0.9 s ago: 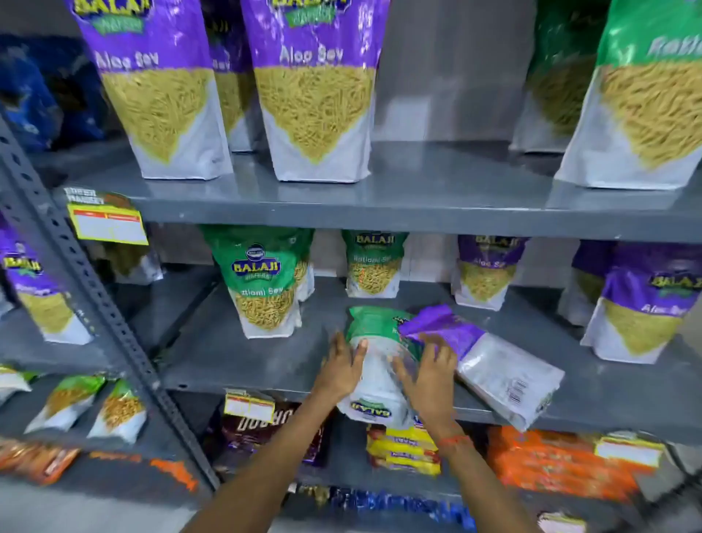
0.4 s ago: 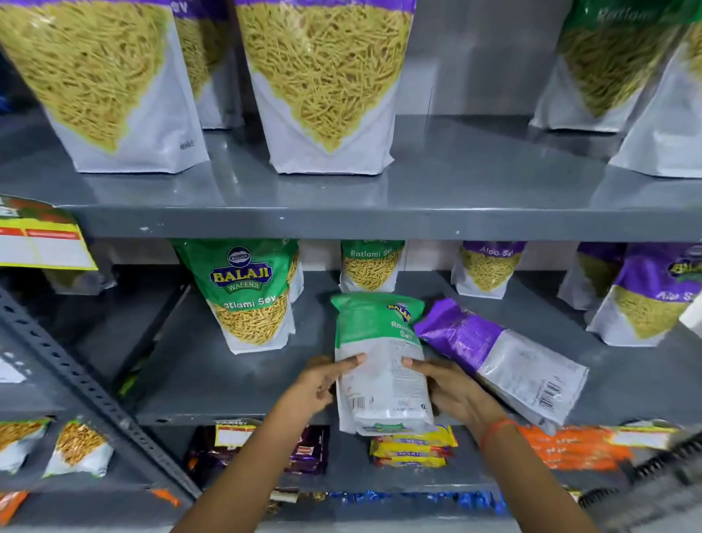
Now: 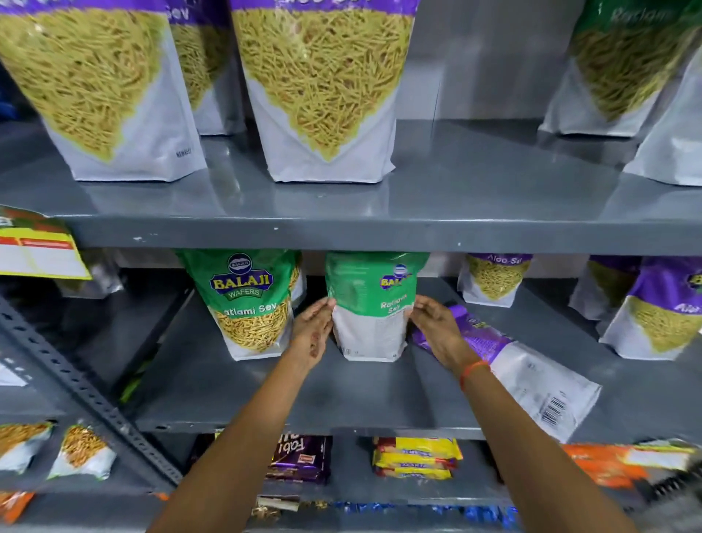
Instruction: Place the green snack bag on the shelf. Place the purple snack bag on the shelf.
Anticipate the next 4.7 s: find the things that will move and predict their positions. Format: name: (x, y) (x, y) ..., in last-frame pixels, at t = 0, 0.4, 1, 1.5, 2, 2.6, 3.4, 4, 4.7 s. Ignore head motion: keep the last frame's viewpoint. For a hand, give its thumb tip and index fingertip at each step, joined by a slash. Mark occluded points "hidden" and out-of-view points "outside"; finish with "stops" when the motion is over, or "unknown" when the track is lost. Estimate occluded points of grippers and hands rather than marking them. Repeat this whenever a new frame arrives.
purple Balaji Aloo Sev bag: (516, 370) (516, 370) (516, 370) (516, 370) (505, 373) (531, 307) (528, 310) (540, 300) (540, 300)
purple Balaji Aloo Sev bag: (660, 308) (660, 308) (660, 308) (660, 308) (660, 308) (660, 308) (660, 308) (660, 308) (675, 311)
left hand: (332, 311)/(332, 301) (390, 341)/(381, 329) (340, 304)/(346, 301) (370, 331)/(338, 305) (499, 376)/(500, 382) (506, 299)/(513, 292) (525, 330)/(509, 308) (572, 324)/(532, 286) (666, 386)/(637, 353)
right hand: (408, 315)/(405, 301) (408, 340)/(407, 333) (406, 313)/(413, 289) (435, 314)/(450, 286) (539, 351)/(537, 362) (573, 313)/(565, 308) (558, 337)/(574, 313) (604, 318)/(635, 290) outside/(697, 361)

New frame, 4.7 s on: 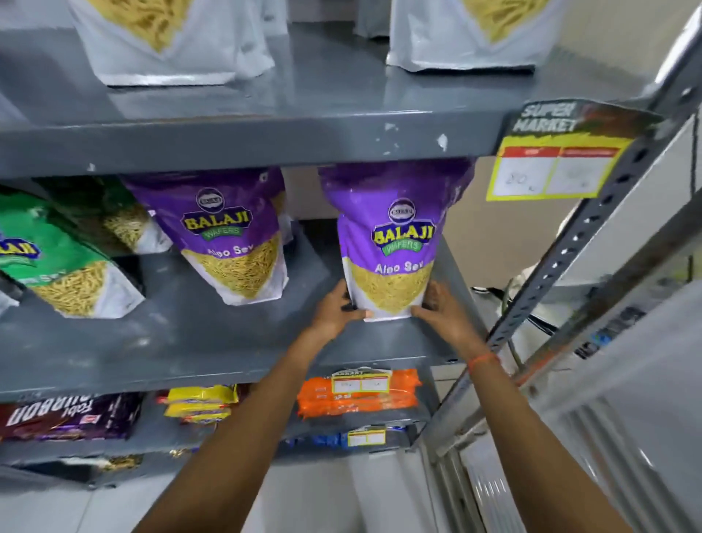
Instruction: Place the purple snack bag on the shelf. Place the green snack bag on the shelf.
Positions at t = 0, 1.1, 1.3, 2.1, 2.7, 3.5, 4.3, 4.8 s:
green Balaji Ratlami Sev bag: (55, 262) (55, 262) (55, 262) (55, 262) (71, 256) (12, 313) outside outside
purple Balaji Aloo Sev bag: (223, 234) (234, 242) (239, 249) (213, 291) stops
purple Balaji Aloo Sev bag: (395, 242) (420, 278) (420, 278) (420, 278) (420, 278) (420, 278) hidden hidden
green Balaji Ratlami Sev bag: (5, 299) (5, 299) (5, 299) (5, 299) (5, 299) (5, 299) (5, 299) outside
left hand: (368, 317)/(360, 287) (235, 290)/(209, 258) (224, 310)/(217, 287) (146, 347)/(101, 289) (64, 314)/(58, 280) outside outside outside
right hand: (410, 314)/(412, 290) (263, 290)/(289, 252) (255, 304)/(269, 273) (168, 337)/(219, 290) (70, 312)/(113, 274) (80, 320)/(61, 313) outside outside

